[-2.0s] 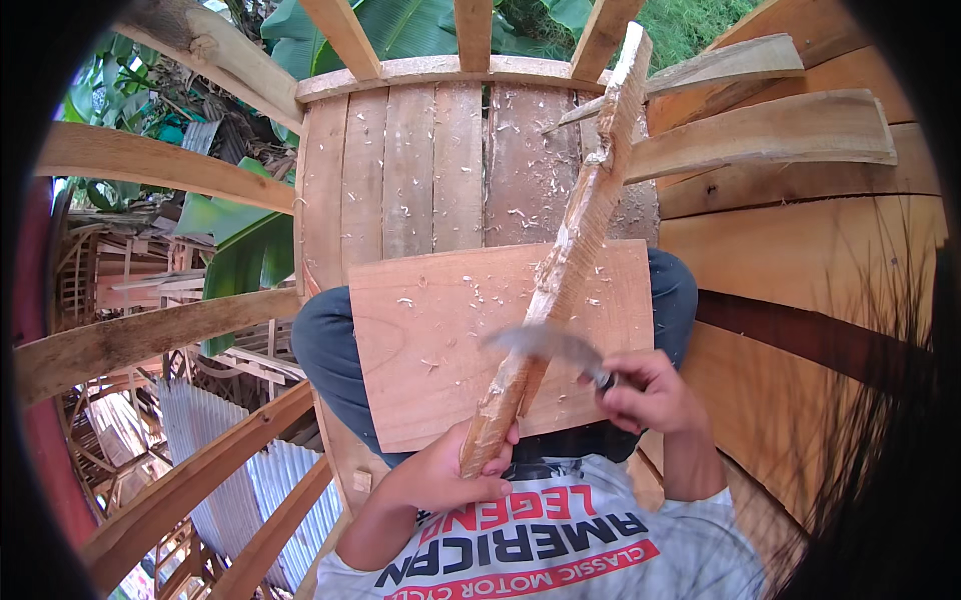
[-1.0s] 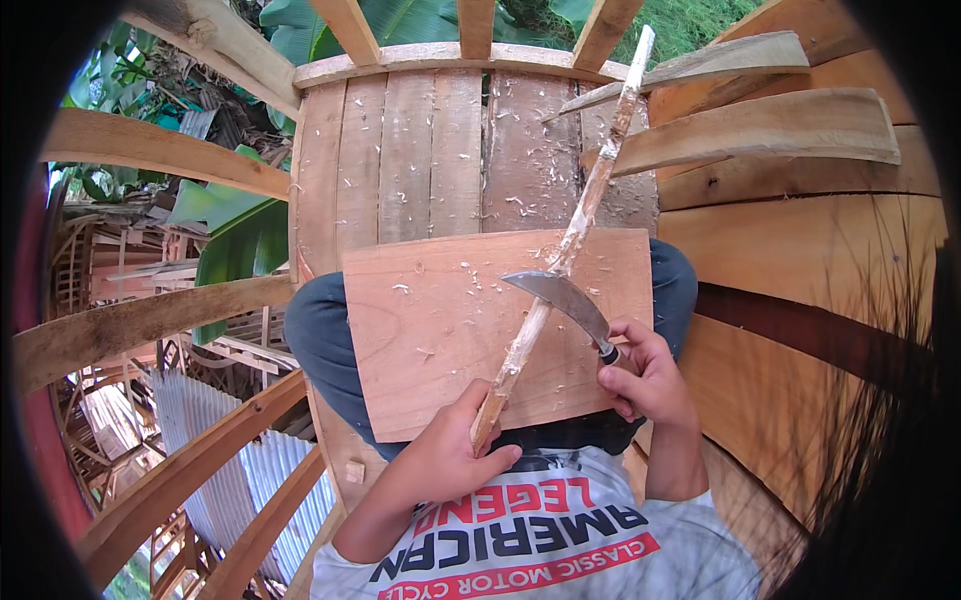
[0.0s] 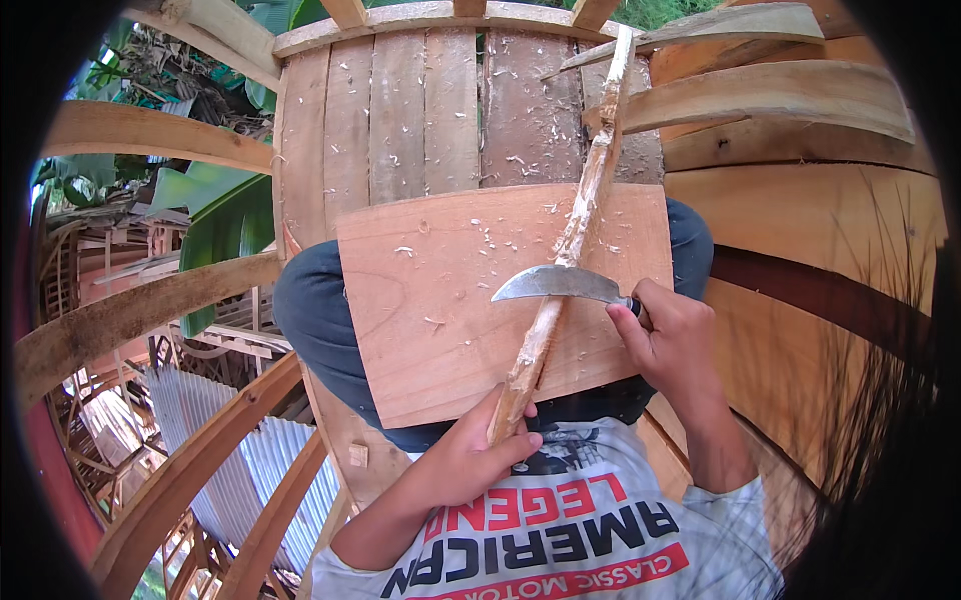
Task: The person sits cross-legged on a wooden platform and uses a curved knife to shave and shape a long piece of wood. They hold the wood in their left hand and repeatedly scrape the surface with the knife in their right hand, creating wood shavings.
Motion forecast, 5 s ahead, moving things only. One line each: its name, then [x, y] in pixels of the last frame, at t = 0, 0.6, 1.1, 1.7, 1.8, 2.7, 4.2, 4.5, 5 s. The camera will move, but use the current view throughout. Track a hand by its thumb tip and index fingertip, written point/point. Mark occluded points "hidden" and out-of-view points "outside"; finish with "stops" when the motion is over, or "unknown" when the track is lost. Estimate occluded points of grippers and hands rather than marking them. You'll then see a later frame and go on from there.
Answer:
long knotted piece of wood: [577, 237] [575, 240] [567, 243] [570, 238] [569, 234] [565, 240] [570, 229] [558, 244] [562, 248]
curved knife: [578, 282] [579, 296] [575, 282] [575, 268] [572, 270] [566, 275] [586, 255] [664, 206] [555, 341]
left hand: [539, 439]/[531, 419] [544, 441]/[542, 426] [544, 430]/[547, 421] [538, 426]/[545, 415] [538, 427]/[545, 416] [528, 430]/[539, 416] [520, 435]/[541, 419] [518, 434]/[541, 425] [531, 428]/[551, 420]
right hand: [604, 317]/[642, 322] [606, 312]/[648, 319] [601, 296]/[647, 304] [611, 295]/[646, 305] [606, 310]/[630, 315] [620, 351]/[609, 324] [624, 342]/[615, 316] [651, 299]/[651, 282] [600, 376]/[618, 352]

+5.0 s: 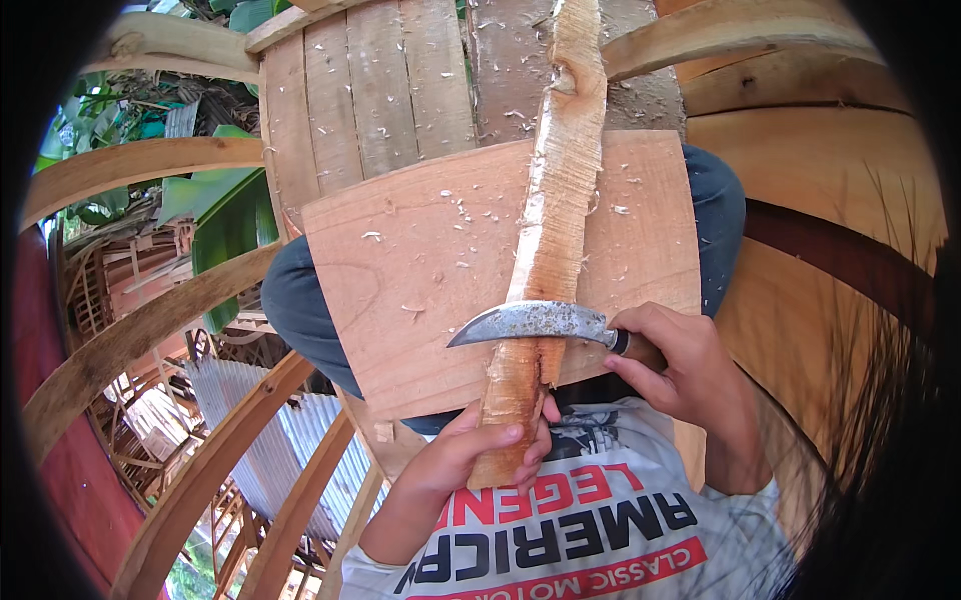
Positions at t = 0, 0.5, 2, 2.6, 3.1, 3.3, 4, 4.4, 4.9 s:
long knotted piece of wood: [557, 213] [565, 223] [567, 239] [568, 225] [577, 230] [567, 232] [417, 164] [220, 238] [247, 245]
curved knife: [556, 319] [570, 314] [656, 126] [567, 291] [593, 295] [585, 300] [680, 149] [703, 152] [737, 192]
left hand: [523, 421]/[553, 408] [542, 427]/[566, 413] [544, 440]/[571, 425] [540, 427]/[568, 417] [543, 439]/[567, 424] [540, 440]/[565, 423] [428, 453]/[457, 407] [349, 400]/[341, 353] [368, 423]/[356, 366]
right hand: [607, 359]/[629, 332] [596, 343]/[652, 337] [661, 194]/[718, 225] [587, 319]/[661, 307] [602, 331]/[676, 328] [599, 333]/[672, 329] [675, 202]/[702, 216] [675, 205]/[692, 225] [688, 229]/[705, 252]

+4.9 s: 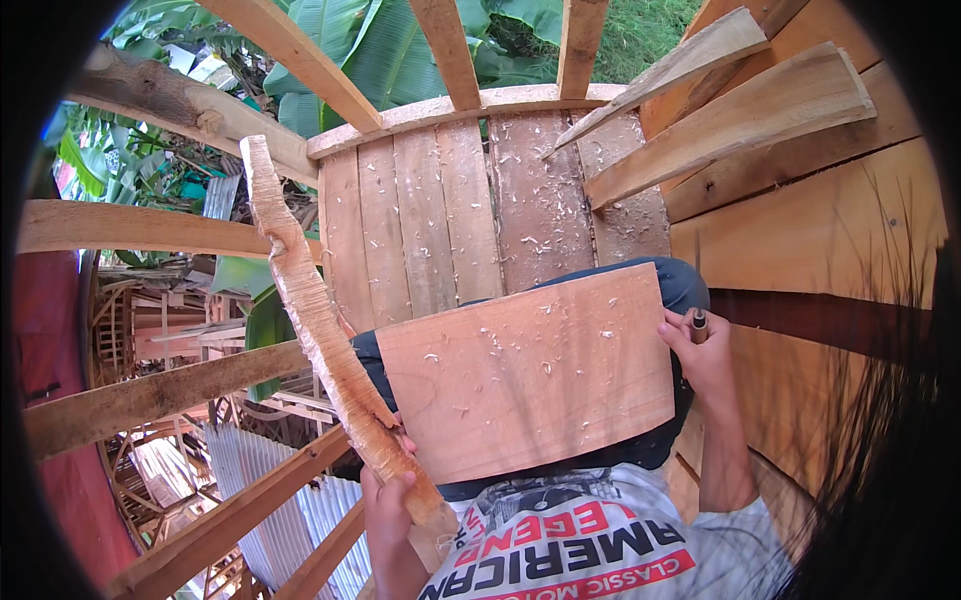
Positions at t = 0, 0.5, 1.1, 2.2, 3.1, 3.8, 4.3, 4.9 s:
long knotted piece of wood: [321, 333] [382, 211] [596, 150] [609, 209] [618, 225] [606, 223] [622, 227] [584, 226]
curved knife: [698, 285] [667, 311] [577, 359] [592, 354] [636, 311] [593, 315] [612, 322] [585, 375]
left hand: [409, 479]/[402, 436] [446, 454]/[427, 426] [532, 429]/[487, 389] [560, 454]/[533, 411] [573, 460]/[546, 420] [559, 449]/[539, 408] [549, 459]/[540, 415] [528, 468]/[523, 433]
right hand: [661, 322]/[676, 339] [634, 331]/[653, 339] [591, 374]/[635, 356] [604, 366]/[653, 347] [635, 326]/[686, 310] [609, 380]/[621, 368] [645, 396]/[634, 398] [646, 389]/[638, 385]

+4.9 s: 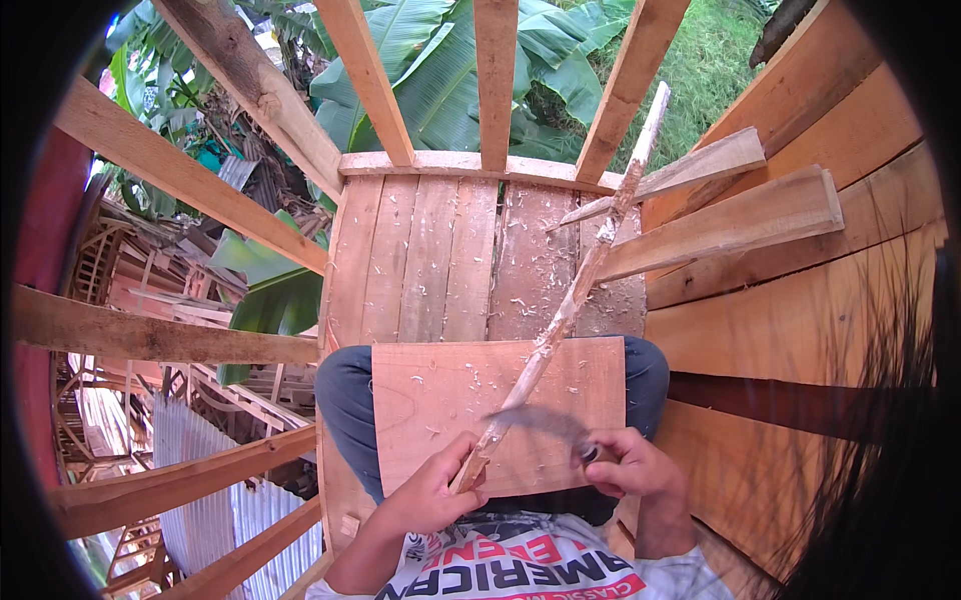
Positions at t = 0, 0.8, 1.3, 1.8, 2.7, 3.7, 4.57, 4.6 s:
long knotted piece of wood: [575, 297] [564, 291] [573, 285] [527, 351] [522, 357] [519, 365] [507, 364] [507, 363]
curved knife: [551, 423] [588, 375] [559, 411] [516, 434] [548, 397] [522, 439] stops
left hand: [486, 497]/[486, 464] [487, 474]/[469, 437] [489, 455]/[452, 415] [467, 500]/[427, 468] [478, 507]/[442, 480] stops
right hand: [603, 442]/[596, 439] [598, 432]/[601, 426] [555, 450]/[566, 444] [532, 453]/[559, 451] [549, 419]/[592, 420] [532, 450]/[579, 446] [524, 452]/[573, 447] [523, 450]/[572, 445]

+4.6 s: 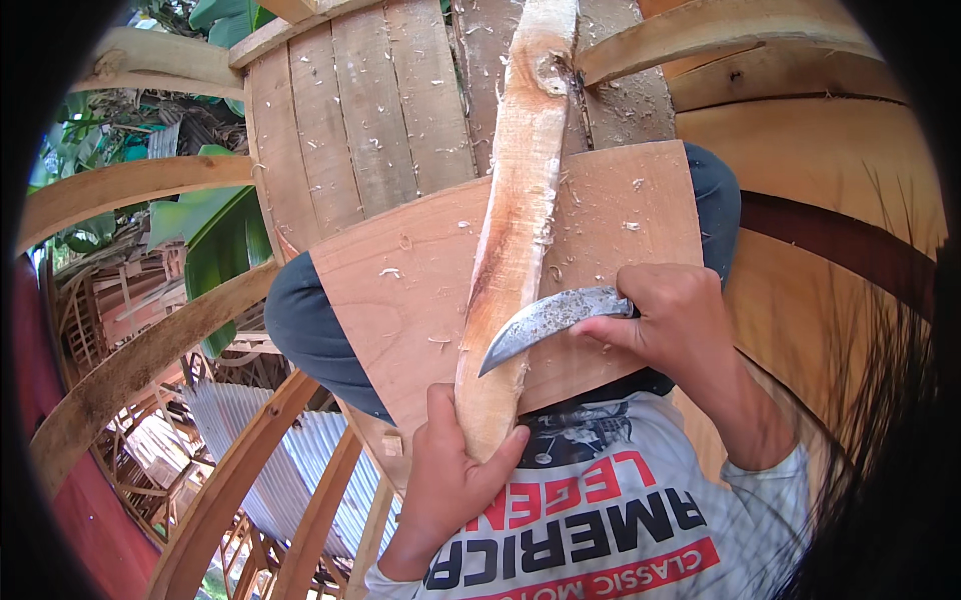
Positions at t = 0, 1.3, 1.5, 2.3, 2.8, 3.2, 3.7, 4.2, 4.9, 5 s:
long knotted piece of wood: [520, 204] [498, 202] [501, 200] [504, 201] [504, 201] [506, 202] [513, 200] [508, 200] stops
curved knife: [560, 309] [564, 274] [528, 291] [532, 324] [538, 294] [535, 307] [544, 253] [553, 244] [529, 338] [540, 243]
left hand: [524, 427]/[472, 399] [515, 425]/[478, 397] [512, 427]/[477, 396] [512, 428]/[472, 389] [508, 435]/[473, 387] [509, 435]/[474, 395] [510, 432]/[475, 390] [506, 426]/[478, 385] [504, 424]/[476, 376] [503, 425]/[475, 376]
right hand: [576, 332]/[640, 311] [586, 290]/[637, 302] [577, 343]/[599, 327] [598, 360]/[603, 368] [599, 346]/[600, 354] [601, 337]/[600, 346] [599, 323]/[599, 334] [607, 290]/[609, 275] [598, 345]/[594, 337] [600, 320]/[594, 315]

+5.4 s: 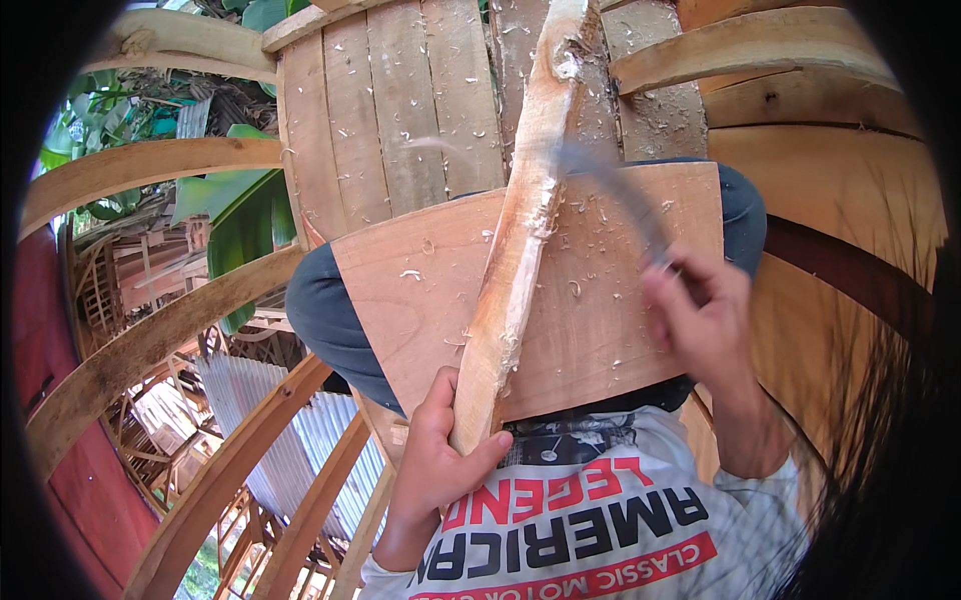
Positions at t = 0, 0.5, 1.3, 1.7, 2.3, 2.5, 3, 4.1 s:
curved knife: [631, 198] [558, 351] [568, 308] [559, 316] [576, 251] [572, 245] [562, 292] [552, 307]
left hand: [509, 428]/[488, 379] [522, 431]/[489, 385] [515, 435]/[486, 386] [514, 437]/[485, 380] [514, 437]/[487, 382] [512, 434]/[487, 378] [492, 437]/[488, 379] [514, 433]/[490, 386]
right hand: [655, 269]/[651, 270] [620, 382]/[619, 373] [588, 338]/[643, 331] [573, 338]/[633, 320] [584, 276]/[651, 267] [583, 266]/[647, 259] [624, 363]/[602, 354] [593, 370]/[596, 352]

